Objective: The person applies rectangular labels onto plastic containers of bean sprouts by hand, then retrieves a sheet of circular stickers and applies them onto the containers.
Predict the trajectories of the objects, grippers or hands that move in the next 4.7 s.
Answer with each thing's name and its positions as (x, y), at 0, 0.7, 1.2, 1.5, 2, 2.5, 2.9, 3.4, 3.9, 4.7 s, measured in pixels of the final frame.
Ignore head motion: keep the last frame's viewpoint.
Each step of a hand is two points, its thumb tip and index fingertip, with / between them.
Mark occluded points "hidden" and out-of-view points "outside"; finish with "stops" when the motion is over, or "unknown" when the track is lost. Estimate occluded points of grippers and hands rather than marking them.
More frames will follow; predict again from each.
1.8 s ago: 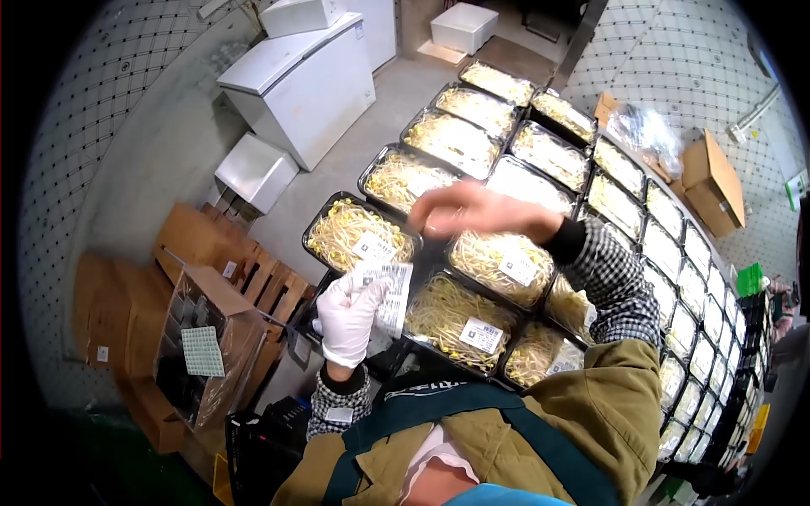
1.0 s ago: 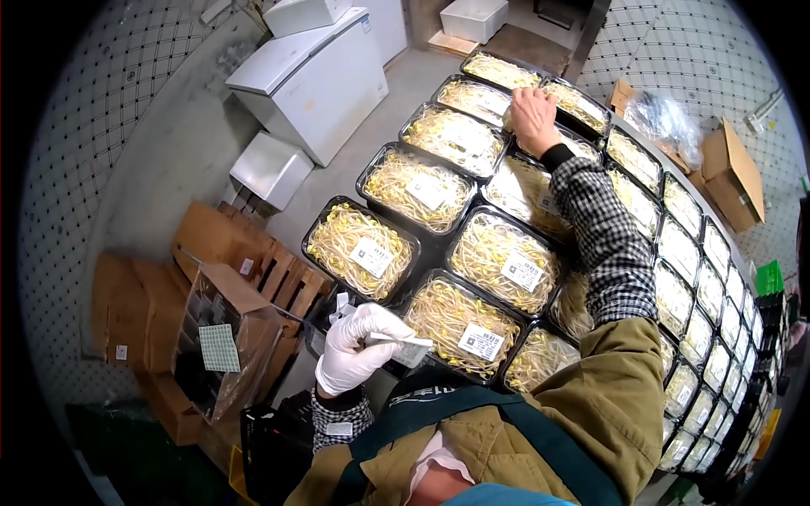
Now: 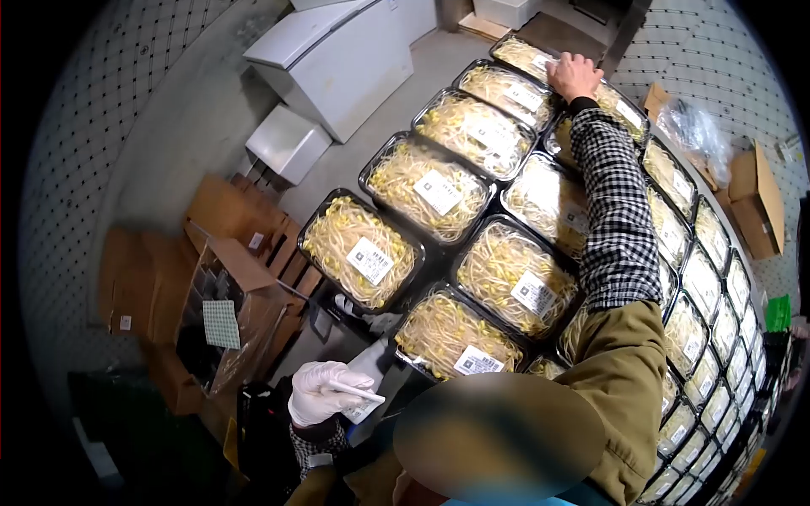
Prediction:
strip of large QR-code labels: (361, 400) (409, 324) (433, 302) (418, 312) (418, 323) stops
strip of small text labels: hidden hidden hidden hidden hidden (441, 342) (423, 433) (419, 503) outside outside
left hand: (365, 402)/(364, 382) (399, 313)/(406, 312) (428, 303)/(421, 301) (391, 338)/(375, 330) (415, 420)/(412, 415) (432, 408)/(430, 401) (416, 460)/(422, 455) outside outside outside
right hand: (552, 64)/(566, 61) (611, 374)/(615, 361) (433, 451)/(431, 446) (460, 356)/(461, 356) (468, 291)/(472, 288) (449, 359)/(454, 357) (430, 452)/(429, 443) (441, 505)/(437, 493) outside outside

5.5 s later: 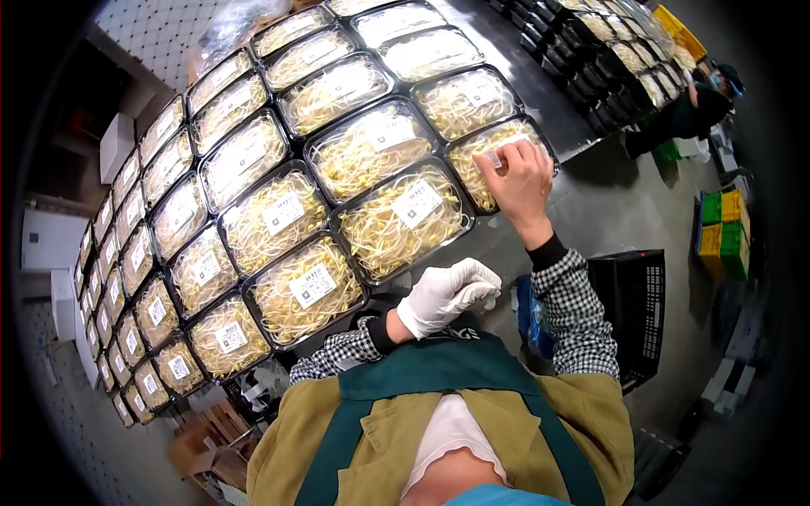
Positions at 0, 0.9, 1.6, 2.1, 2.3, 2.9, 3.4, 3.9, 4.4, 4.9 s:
strip of small text labels: (485, 293) (522, 244) (449, 213) (497, 261) (447, 264) (447, 201) (451, 235) (435, 250) (418, 225) (417, 230)
small white text label: hidden hidden hidden (414, 54) (409, 46) (412, 126) (442, 172) (402, 197) (314, 191) (318, 187)
small white text label: hidden hidden hidden hidden hidden hidden (422, 112) (401, 69) (382, 156) (387, 185)
left hand: (490, 289)/(494, 284) (529, 234)/(527, 216) (448, 197)/(433, 227) (481, 263)/(482, 259) (444, 256)/(448, 255) (435, 149)/(420, 133) (433, 178)/(451, 174) (400, 206)/(415, 194) (385, 194)/(347, 180) (384, 197)/(341, 175)
right hand: (482, 160)/(500, 156) (461, 93)/(467, 92) (469, 199)/(452, 194) (408, 45)/(418, 43) (406, 31)/(415, 36) (420, 106)/(421, 112) (440, 107)/(442, 95) (413, 57)/(413, 74) (412, 148)/(396, 153) (421, 177)/(410, 168)

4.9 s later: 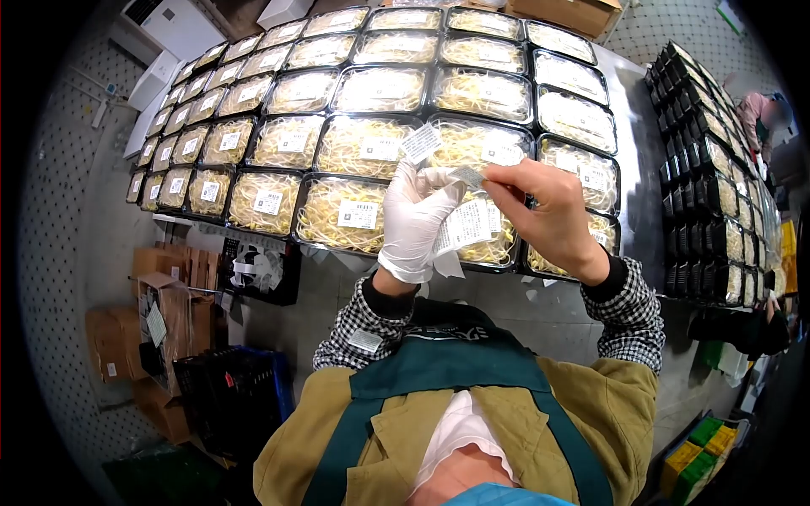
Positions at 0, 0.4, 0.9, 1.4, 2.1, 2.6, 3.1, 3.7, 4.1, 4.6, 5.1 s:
strip of small text labels: (464, 228) (445, 244) (472, 239) (460, 247) (410, 306) (428, 305) (434, 296) (439, 301) (440, 306) (432, 306) (487, 329)
small white text label: (420, 143) (452, 158) (414, 140) (407, 149) (412, 196) (445, 248) (438, 265) (447, 266) (446, 272) (444, 270) (516, 294)
small white text label: (467, 176) (470, 184) (488, 169) (474, 195) (488, 157) (449, 138) (439, 221) (445, 199) (438, 238) (563, 206) (552, 339)
left hand: (459, 185)/(442, 148) (450, 186)/(463, 161) (477, 200)/(442, 154) (446, 202)/(420, 168) (426, 254)/(425, 202) (420, 246)/(442, 249) (419, 246)/(435, 257) (433, 249)/(438, 268) (434, 258)/(430, 284) (423, 251)/(440, 265) (506, 269)/(516, 291)
right hand: (495, 189)/(492, 177) (501, 193)/(494, 175) (511, 180)/(498, 177) (500, 198)/(491, 193) (505, 184)/(491, 160) (455, 234)/(465, 145) (448, 248)/(446, 213) (462, 259)/(451, 201) (466, 265)/(448, 234) (540, 260)/(562, 198) (550, 366)/(550, 344)

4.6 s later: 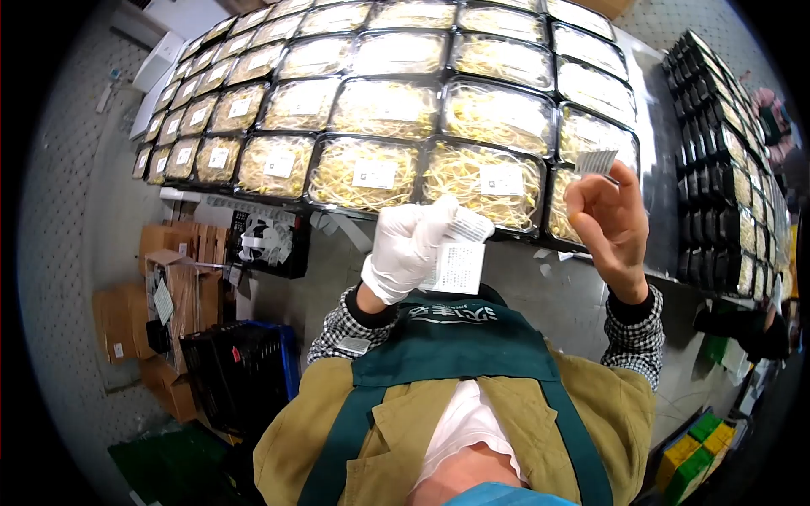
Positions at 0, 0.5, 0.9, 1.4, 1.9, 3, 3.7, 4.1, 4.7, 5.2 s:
strip of small text labels: (456, 266) (512, 293) (525, 324) (506, 339) (453, 295) (477, 215) (444, 226) (396, 256) (316, 144) (272, 170)
small white text label: (470, 226) (543, 257) (556, 298) (556, 307) hidden (485, 159) (455, 135) (422, 179) (318, 313) (326, 296)
small white text label: (596, 162) (571, 313) (533, 351) (618, 300) (503, 253) (578, 39) hidden hidden hidden hidden
left hand: (448, 205)/(465, 222) (535, 228)/(542, 255) (559, 278)/(553, 295) (550, 282)/(550, 305) (477, 236)/(495, 252) (472, 155)/(486, 166) (443, 174)/(391, 114) (392, 188)/(390, 155) (269, 126)/(286, 117) (229, 162)/(242, 155)
right hand: (572, 219)/(595, 154) (569, 341)/(568, 319) (514, 373)/(540, 354) (567, 334)/(610, 306) (513, 260)/(519, 245) (579, 34)/(584, 16) (481, 135)/(472, 143) (445, 174)/(447, 179) (320, 313)/(336, 305) (314, 315)/(334, 279)

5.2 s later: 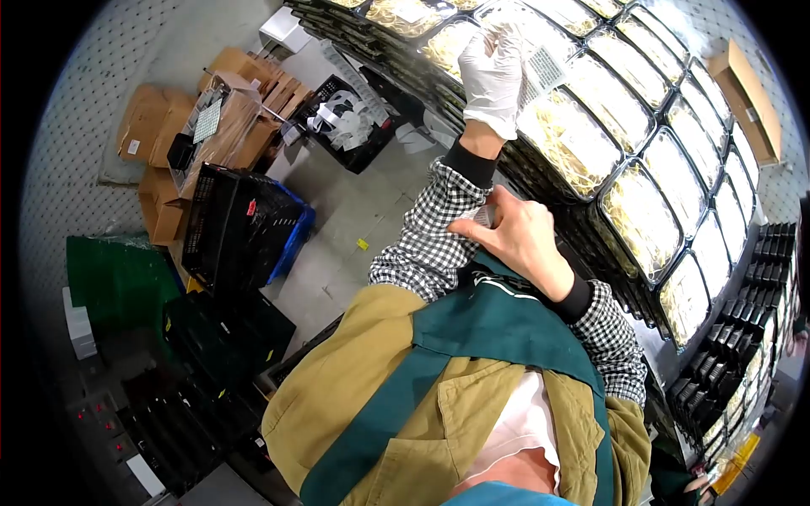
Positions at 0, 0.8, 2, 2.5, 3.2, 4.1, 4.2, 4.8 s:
strip of small text labels: (542, 72) (631, 193) (681, 224) (682, 243) (645, 203) (588, 191) (580, 204) (601, 157)
small white text label: hidden hidden hidden hidden hidden (617, 182) (680, 167) (677, 163)
left hand: (508, 26)/(516, 32) (629, 198)/(636, 178) (682, 224)/(661, 221) (688, 255)/(676, 227) (652, 200)/(630, 195) (596, 189)/(585, 187) (594, 201)/(593, 201) (611, 150)/(597, 155)
right hand: (458, 228)/(495, 207) (646, 206)/(656, 195) (690, 248)/(678, 229) (755, 143)/(756, 150) (669, 231)/(652, 214) (626, 199)/(619, 196) (684, 179)/(680, 183) (640, 159)/(633, 156)

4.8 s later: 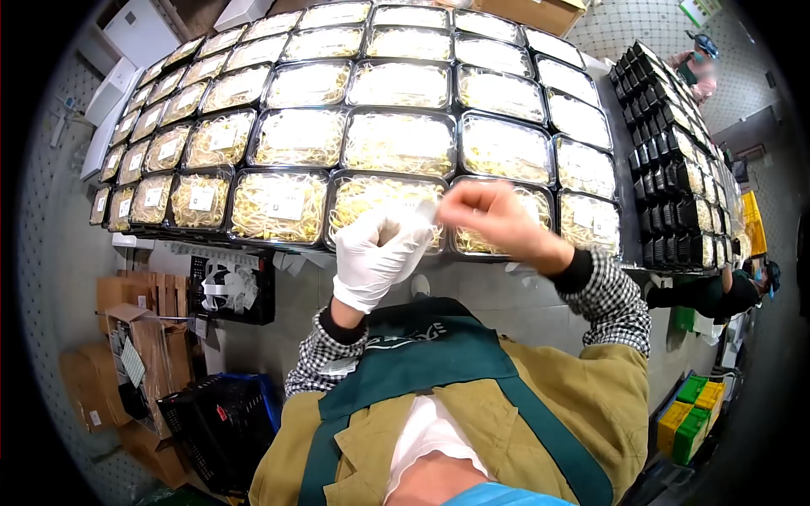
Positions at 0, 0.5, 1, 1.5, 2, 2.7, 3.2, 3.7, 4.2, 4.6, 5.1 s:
strip of small text labels: (415, 240) (405, 259) (406, 256) (384, 197) (361, 231) (337, 218) (248, 298) (256, 276) (254, 243) (247, 253) (244, 212)
small white text label: (428, 209) (494, 84) (489, 85) (485, 86) (485, 86) hidden hidden hidden hidden hidden hidden
small white text label: hidden hidden (457, 58) (478, 46) (478, 47) hidden hidden hidden hidden hidden hidden
small white text label: hidden hidden hidden hidden hidden hidden hidden (301, 194) (374, 133) stops
left hand: (418, 227)/(411, 241) (397, 253)/(402, 237) (405, 247)/(405, 246) (389, 197)/(386, 198) (368, 209)/(361, 201) (346, 203)/(327, 225) (256, 286)/(266, 265) (261, 258)/(266, 260) (254, 231)/(257, 227) (251, 253)/(257, 235) (242, 198)/(233, 217)
right hand: (450, 204)/(443, 203) (489, 79)/(498, 72) (471, 59)/(465, 66) (484, 45)/(487, 37) (485, 8)/(490, 10) (373, 104)/(364, 105) (351, 202)/(370, 196) (307, 199)/(309, 199) (347, 133)/(356, 122) (386, 63)/(400, 67) (278, 165)/(277, 163)

